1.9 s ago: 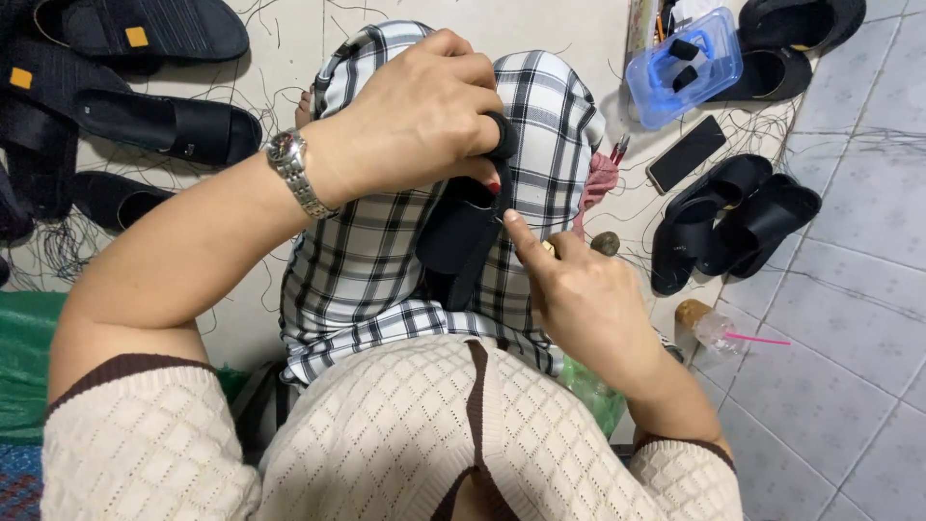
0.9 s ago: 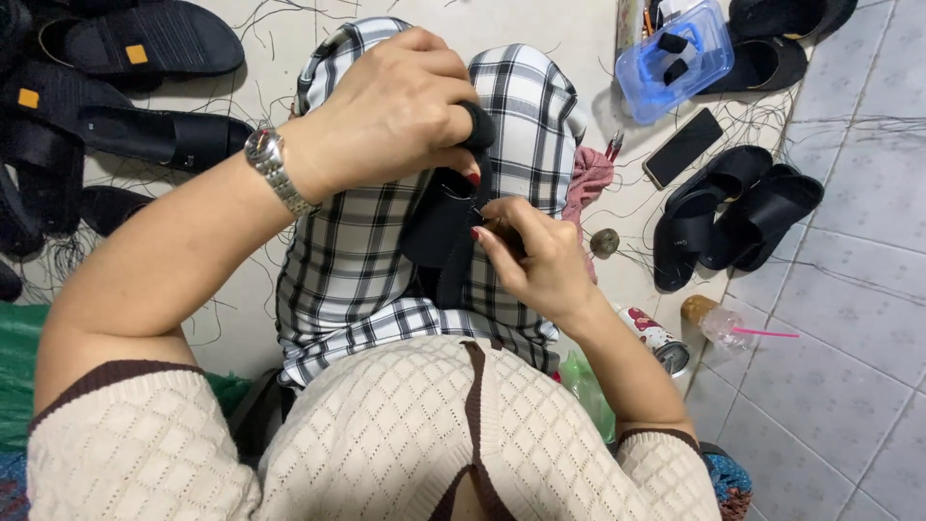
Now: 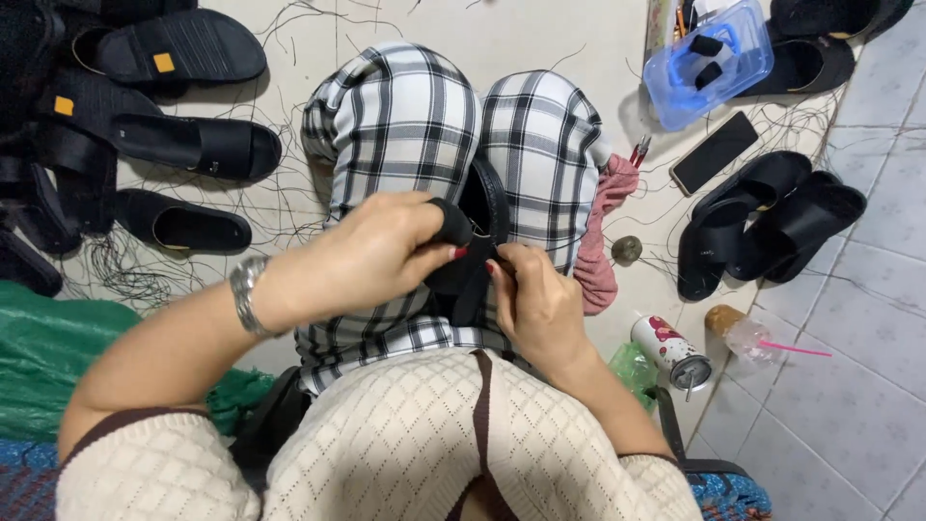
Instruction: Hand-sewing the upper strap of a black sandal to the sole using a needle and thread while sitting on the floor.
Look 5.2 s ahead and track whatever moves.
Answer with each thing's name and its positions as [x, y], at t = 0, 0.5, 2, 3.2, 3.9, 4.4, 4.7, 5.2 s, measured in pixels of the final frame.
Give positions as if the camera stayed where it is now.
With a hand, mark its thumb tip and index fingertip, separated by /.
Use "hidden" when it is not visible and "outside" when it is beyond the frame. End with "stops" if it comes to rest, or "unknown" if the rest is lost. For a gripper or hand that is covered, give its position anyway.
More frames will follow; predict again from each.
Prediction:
wooden-handled sewing awl: [508, 269] [593, 318] [547, 281] [549, 254] [553, 265] [541, 269] [531, 260] [512, 254]
black sewing thread: hidden [524, 272] [496, 239] hidden hidden hidden hidden hidden
left hand: [459, 255]/[431, 252] [453, 245]/[449, 189] [430, 248]/[420, 237] [465, 188]/[448, 169] [479, 190]/[475, 161] [486, 185]/[470, 163] [490, 175]/[470, 154] [483, 180]/[470, 167]
right hand: [495, 263]/[503, 246] [578, 323]/[560, 283] [515, 255]/[521, 263] [541, 267]/[503, 223] [546, 281]/[513, 230] [536, 295]/[518, 222] [521, 283]/[508, 219] [507, 262]/[509, 229]

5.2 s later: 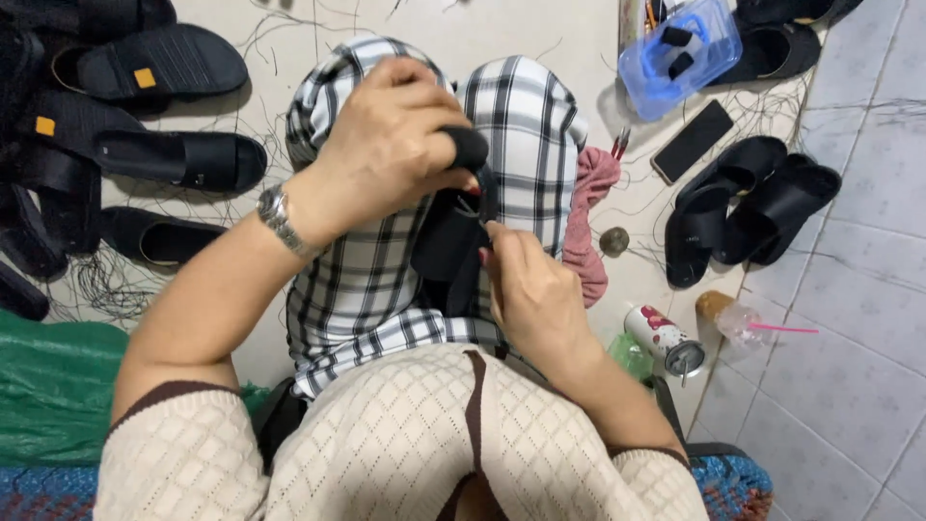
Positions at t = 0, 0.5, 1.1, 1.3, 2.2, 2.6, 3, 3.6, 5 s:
black slide sandal: [453, 234] [460, 233] [461, 233] [455, 239] [455, 239] [455, 239] [455, 239] [455, 239] [447, 268]
wooden-handled sewing awl: [499, 246] [494, 262] [583, 300] [573, 293] [553, 297] [556, 302] [741, 281] [543, 275] [554, 267]
black sewing thread: hidden hidden [516, 252] [511, 271] [504, 251] [505, 257] [602, 228] [486, 233] [496, 230]
left hand: [466, 173]/[452, 160] [424, 266]/[394, 260] [446, 233]/[429, 232] [428, 203]/[434, 197] [426, 215]/[422, 217] [429, 219]/[423, 222] [291, 156]/[282, 168] [423, 249]/[387, 263] [469, 190]/[477, 228]
right hand: [495, 255]/[494, 221] [484, 263]/[494, 237] [558, 307]/[545, 261] [548, 299]/[536, 271] [542, 299]/[529, 264] [541, 300]/[533, 273] [732, 233]/[727, 230] [507, 265]/[509, 240] [510, 243]/[509, 254]

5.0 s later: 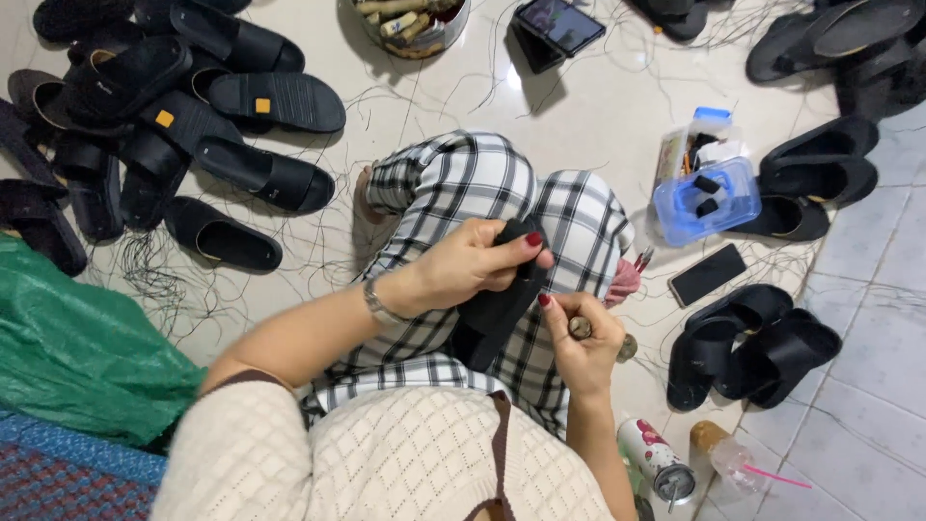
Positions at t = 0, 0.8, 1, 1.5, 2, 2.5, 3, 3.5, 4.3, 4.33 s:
black slide sandal: [499, 297] [501, 263] [504, 280] [499, 262] [494, 263] [492, 261] [490, 263] [484, 260] [491, 264] [493, 266]
wooden-handled sewing awl: [579, 327] [538, 266] [548, 288] [573, 311] [558, 299] [549, 296] [558, 304] [544, 296] [534, 291] [534, 293]
left hand: [537, 237]/[534, 269] [486, 316]/[484, 324] [457, 323]/[433, 334] [331, 121]/[308, 87] [511, 231]/[504, 209] [522, 229]/[513, 209] [518, 235]/[507, 208] [517, 226]/[504, 207] [519, 239]/[498, 220] [517, 249]/[492, 229]
right hand: [544, 298]/[542, 307] [538, 249]/[541, 214] [533, 271]/[543, 233] [556, 311]/[548, 270] [545, 302]/[529, 263] [539, 305]/[529, 262] [545, 313]/[534, 269] [533, 309]/[520, 269] [524, 292]/[532, 268] [527, 296]/[535, 272]

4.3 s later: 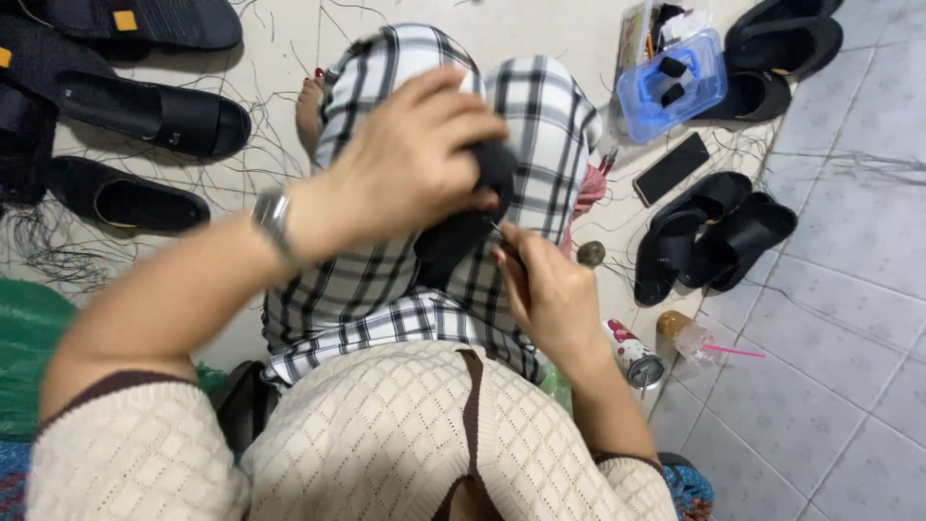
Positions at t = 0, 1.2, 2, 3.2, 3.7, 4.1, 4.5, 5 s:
black slide sandal: [463, 224] [491, 214] stops
wooden-handled sewing awl: [514, 249] [562, 299] [554, 292] [584, 273] [555, 269] [552, 303] [586, 282] [556, 257]
black sewing thread: hidden [523, 251] [500, 255] [535, 238] [510, 239] [499, 267] [524, 238] hidden
left hand: [489, 201]/[456, 181] [482, 248]/[460, 257] [464, 224]/[470, 216] [436, 231]/[423, 240] [501, 205]/[503, 239] [481, 199]/[482, 226] [85, 104]/[101, 131] [448, 177]/[427, 154]
right hand: [506, 253]/[513, 225] [553, 309]/[532, 267] [510, 274]/[517, 260] [576, 261]/[588, 222] [515, 246]/[515, 255] [505, 290]/[505, 297] [555, 280]/[554, 255] [541, 265]/[520, 225]

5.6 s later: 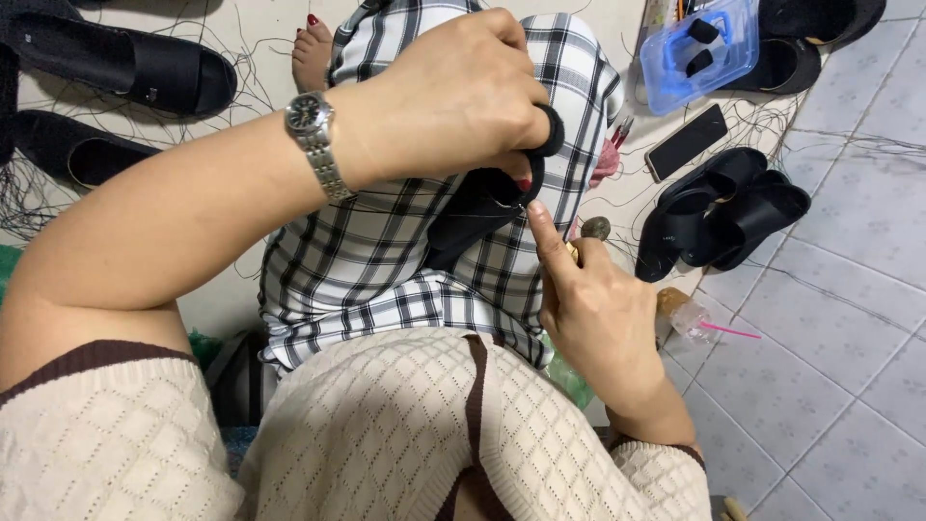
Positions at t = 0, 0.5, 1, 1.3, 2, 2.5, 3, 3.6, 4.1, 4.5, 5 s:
black slide sandal: [482, 203] [477, 202] [473, 206] [470, 197] [515, 210] stops
wooden-handled sewing awl: [569, 252] [565, 243] [554, 243] [553, 238] [601, 285] [601, 285] [601, 285] [601, 285] [601, 285] [601, 285] [536, 252]
left hand: [518, 162]/[503, 137] [511, 167]/[496, 133] [512, 168]/[494, 143] [507, 161]/[489, 133] [469, 460]/[429, 427] [467, 470]/[453, 463] [469, 477]/[452, 465] [496, 421]/[534, 259] [487, 419]/[525, 260] [463, 257]/[463, 235] [477, 250]/[486, 241]
right hand: [554, 260]/[537, 202] [552, 254]/[532, 211] [541, 250]/[526, 214] [530, 236]/[521, 208] [507, 413]/[505, 397] [502, 424]/[497, 399] [493, 425]/[500, 400] [506, 313]/[515, 305] [506, 316]/[507, 311] [519, 285]/[519, 272] [529, 244]/[529, 226]

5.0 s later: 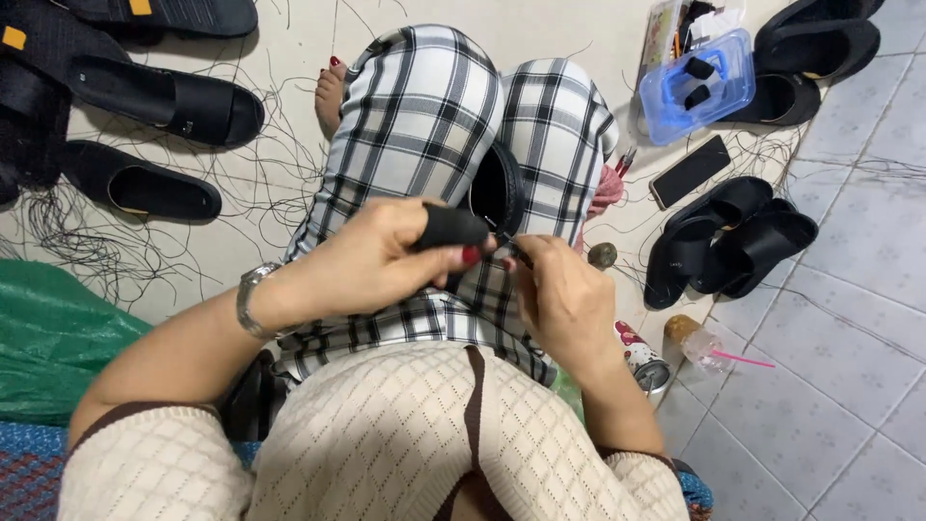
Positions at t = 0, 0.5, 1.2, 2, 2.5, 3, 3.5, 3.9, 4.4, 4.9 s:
black slide sandal: [492, 205] [485, 208] [494, 205] [509, 207] [476, 210] [476, 210] [474, 193] [481, 191] [481, 191] [480, 201]
wooden-handled sewing awl: [521, 255] [594, 305] [572, 285] [620, 273] [644, 304] [593, 215] [521, 219] [536, 259] [543, 263] [514, 227]
black sewing thread: [495, 243] [521, 255] [514, 251] [555, 258] [550, 256] [524, 252] [500, 249] [483, 247] [505, 216] hidden
left hand: [469, 256]/[477, 248] [463, 242]/[469, 235] [493, 236]/[473, 216] [488, 232]/[506, 176] [313, 168]/[281, 149] [433, 324]/[424, 313] [456, 276]/[440, 271] [458, 252]/[428, 263] [488, 158]/[504, 193] [458, 235]/[472, 250]
right hand: [521, 252]/[520, 235] [586, 310]/[555, 262] [520, 282]/[528, 270] [568, 270]/[568, 270] [626, 268]/[643, 265] [579, 187]/[603, 147] [502, 187]/[514, 141] [500, 231]/[505, 238] [513, 231]/[510, 244] [517, 179]/[527, 123]

